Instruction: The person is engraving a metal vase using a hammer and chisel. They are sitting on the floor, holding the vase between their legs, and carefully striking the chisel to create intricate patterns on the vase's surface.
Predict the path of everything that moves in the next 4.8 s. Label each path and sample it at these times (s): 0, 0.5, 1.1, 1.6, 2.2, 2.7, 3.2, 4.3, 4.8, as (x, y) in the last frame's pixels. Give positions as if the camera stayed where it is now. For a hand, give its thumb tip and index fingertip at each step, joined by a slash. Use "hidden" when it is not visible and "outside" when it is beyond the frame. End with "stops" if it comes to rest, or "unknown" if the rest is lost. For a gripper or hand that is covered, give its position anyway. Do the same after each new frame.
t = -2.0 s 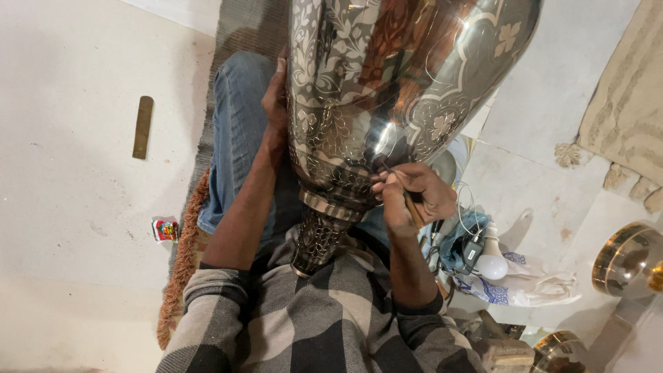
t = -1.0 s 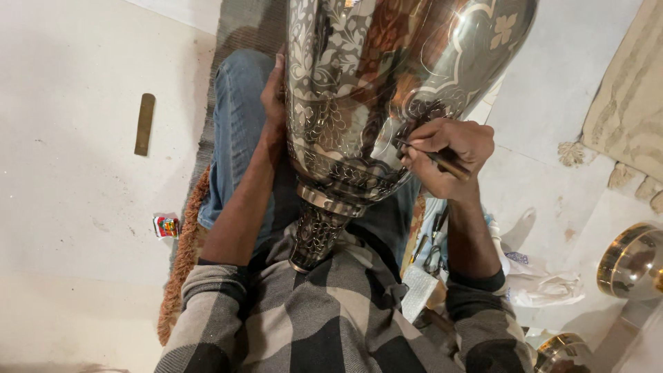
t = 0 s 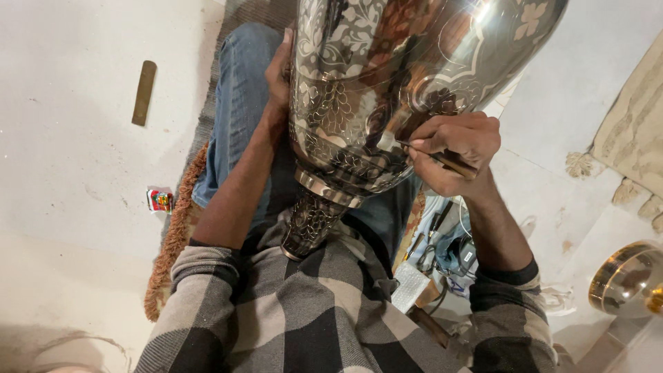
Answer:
engraved metal vase: (394, 67) (395, 69) (401, 57) (446, 73) (442, 72) (429, 63) (425, 66) (430, 54) (437, 48)
small metal chisel: (440, 157) (448, 168) (460, 189) (400, 232) (389, 33) outside outside outside outside
wooden mallet stick: hidden hidden hidden (489, 198) (489, 198) (491, 186) (482, 176) hidden hidden
left hand: (283, 31)/(315, 20) (286, 37)/(313, 20) (286, 42)/(307, 21) (375, 235)/(411, 219) (393, 65)/(404, 9) (429, 34)/outside (425, 35)/outside (437, 7)/outside (432, 18)/outside
right hand: (414, 145)/(429, 150) (418, 163)/(445, 162) (453, 166)/(456, 168) (371, 222)/(384, 221) (393, 249)/(398, 252) (435, 162)/(459, 144) (430, 163)/(444, 155) (616, 17)/outside (599, 44)/outside

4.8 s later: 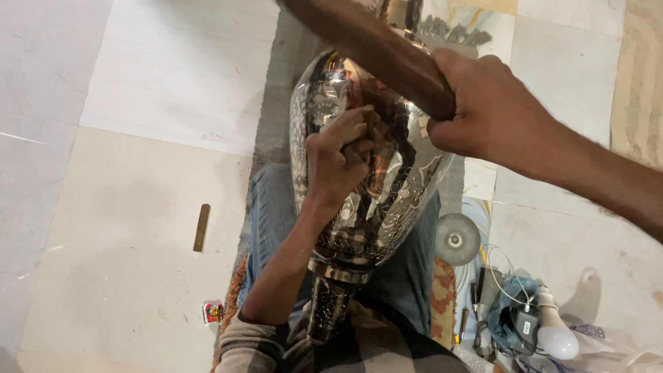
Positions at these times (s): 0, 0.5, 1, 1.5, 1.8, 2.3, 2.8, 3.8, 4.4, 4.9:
small metal chisel: (369, 119) (388, 121) (406, 145) (400, 134) (385, 117) (381, 115) (357, 131) (362, 133) (383, 132) (401, 154)
wooden mallet stick: (381, 52) (437, 85) (494, 106) (472, 164) (441, 126) (387, 56) (364, 70) (343, 72) (404, 68) (542, 100)
left hand: (356, 143)/(370, 111) (362, 144)/(380, 117) (378, 152)/(410, 140) (385, 142)/(411, 132) (359, 134)/(381, 107) (359, 148)/(376, 105) (346, 143)/(356, 113) (347, 145)/(357, 122) (364, 158)/(381, 130) (368, 159)/(403, 150)
right hand: (450, 135)/(440, 91) (487, 165)/(485, 135) (466, 198)/(475, 177) (436, 238)/(446, 224) (446, 212)/(456, 190) (458, 139)/(462, 111) (448, 126)/(437, 80) (432, 129)/(428, 95) (465, 162)/(470, 128) (460, 202)/(473, 189)

